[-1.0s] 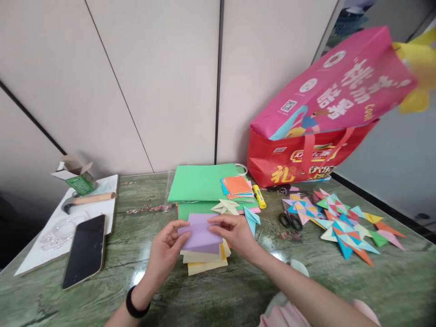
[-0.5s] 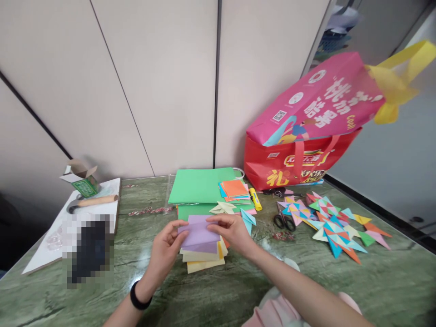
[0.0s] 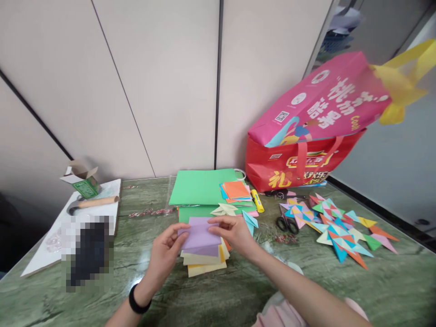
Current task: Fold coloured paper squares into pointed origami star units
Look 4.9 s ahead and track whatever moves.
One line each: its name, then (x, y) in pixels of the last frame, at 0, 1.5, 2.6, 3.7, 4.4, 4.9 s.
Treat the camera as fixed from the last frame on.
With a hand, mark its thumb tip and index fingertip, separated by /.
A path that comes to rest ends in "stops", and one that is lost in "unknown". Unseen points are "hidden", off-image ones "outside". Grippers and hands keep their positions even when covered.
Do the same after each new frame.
left hand: (189, 233)/(190, 229) (205, 248)/(204, 245) (198, 240)/(202, 227) (201, 246)/(202, 229) (199, 242)/(200, 225) (197, 239)/(196, 222)
right hand: (208, 230)/(206, 225) (207, 234)/(206, 240) (207, 237)/(210, 214) (205, 244)/(205, 227) (208, 240)/(208, 225) (210, 234)/(213, 224)

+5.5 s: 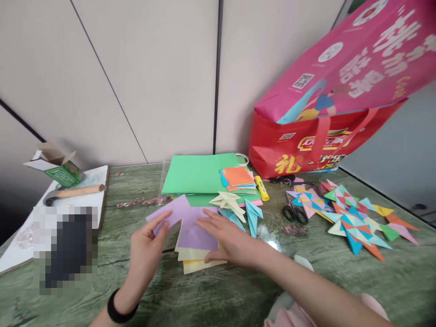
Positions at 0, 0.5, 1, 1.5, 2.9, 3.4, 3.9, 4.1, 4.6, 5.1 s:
folded purple paper sheet: (169, 214) (166, 215) (171, 214) (173, 208) (168, 209) (172, 212) (167, 210) (173, 211) (191, 228) (194, 222)
stack of coloured paper squares: (201, 238) (202, 236) (203, 236) (202, 232) (201, 227) (199, 227) (199, 236) (201, 246) stops
left hand: (173, 223)/(172, 213) (174, 222)/(170, 211) (175, 223)/(172, 211) (174, 219)/(173, 205) (172, 220)/(168, 204) (176, 223)/(172, 207) (175, 220)/(169, 205) (175, 220)/(175, 209) (195, 240)/(195, 227) (186, 236)/(177, 239)
right hand: (207, 258)/(196, 224) (209, 239)/(201, 236) (210, 267)/(199, 238) (210, 251)/(199, 235) (207, 230)/(208, 237) (205, 233)/(205, 237) (204, 255)/(202, 236) (204, 234)/(203, 227) (200, 234)/(217, 223) (204, 227)/(218, 215)

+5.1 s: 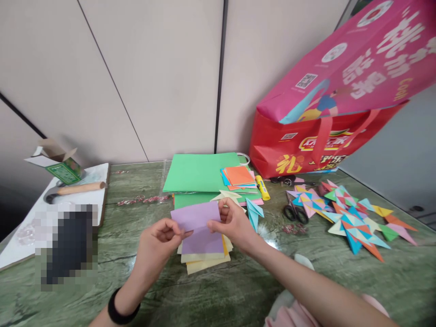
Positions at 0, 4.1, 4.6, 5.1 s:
folded purple paper sheet: (196, 219) (193, 222) (202, 227) (201, 230)
left hand: (188, 233)/(179, 236) (186, 226)/(189, 223) (198, 232)/(202, 227) (205, 238)/(205, 237)

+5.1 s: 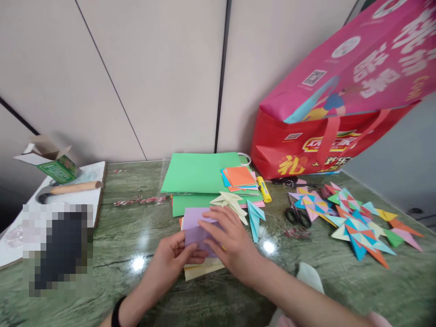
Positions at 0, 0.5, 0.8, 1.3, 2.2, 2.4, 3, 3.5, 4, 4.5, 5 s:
folded purple paper sheet: (201, 236) (199, 238) (202, 230) (199, 226) (206, 208) (206, 208) (210, 215) (215, 221) (213, 226) stops
left hand: (205, 245)/(204, 243) (198, 241)/(205, 246) (189, 233)/(205, 239) (195, 233)/(200, 228) (200, 213)/(204, 212) (199, 213)/(204, 210) (208, 225)/(208, 212) (208, 228)/(207, 214) (209, 228)/(209, 221) stops
right hand: (210, 237)/(199, 224) (211, 244)/(196, 230) (208, 246)/(201, 248) (201, 252)/(198, 253) (211, 224)/(211, 227) (214, 221)/(214, 221) (212, 228)/(217, 221) (211, 226)/(222, 200) (211, 226)/(213, 222) (211, 230)/(214, 220) (212, 231)/(216, 221)

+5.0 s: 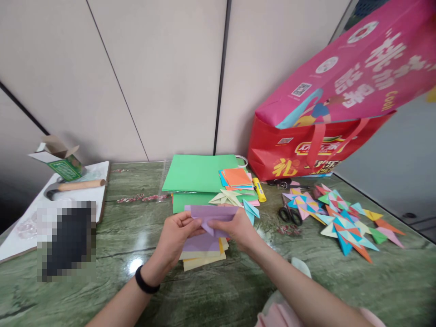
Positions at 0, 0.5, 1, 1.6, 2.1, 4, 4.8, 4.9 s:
folded purple paper sheet: (212, 218) (213, 218) (214, 219) (213, 223) (214, 228) (208, 210) (199, 206) (206, 219)
left hand: (205, 220)/(205, 214) (205, 219)/(207, 213) (205, 220)/(208, 214) (211, 232)/(213, 220) (212, 237)/(212, 224) unknown
right hand: (209, 223)/(212, 215) (209, 223)/(211, 213) (211, 222)/(214, 215) (212, 230)/(214, 222) (212, 231)/(214, 222) (207, 224)/(225, 195) (229, 204)/(230, 185) (229, 206)/(226, 189)

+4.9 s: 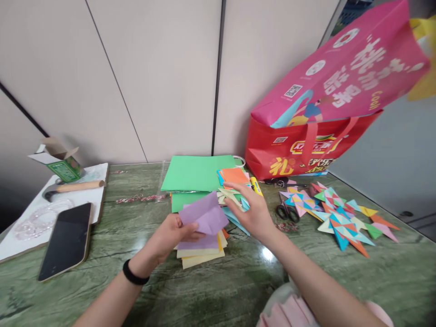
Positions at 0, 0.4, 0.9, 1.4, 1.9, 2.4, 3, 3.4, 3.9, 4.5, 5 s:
folded purple paper sheet: (204, 215) (207, 226) (204, 235) (203, 237) (205, 238) (208, 242) (207, 244) (207, 244) (206, 250) (209, 252) (208, 249)
left hand: (205, 225)/(206, 223) (204, 222)/(205, 223) (202, 218)/(201, 225) (199, 215)/(201, 223) (205, 220)/(205, 232) (209, 225)/(206, 236) (211, 228)/(205, 240) (211, 228)/(205, 239) (212, 233)/(197, 244) (215, 238)/(199, 249) (214, 232)/(199, 243)
right hand: (226, 202)/(223, 185) (215, 218)/(209, 216) (213, 216)/(203, 206) (205, 231)/(198, 220) (207, 225)/(211, 215) (207, 229)/(211, 218) (207, 232)/(210, 219) (207, 232)/(210, 220) (206, 224)/(208, 221) (207, 225)/(212, 228) (205, 228)/(211, 226)

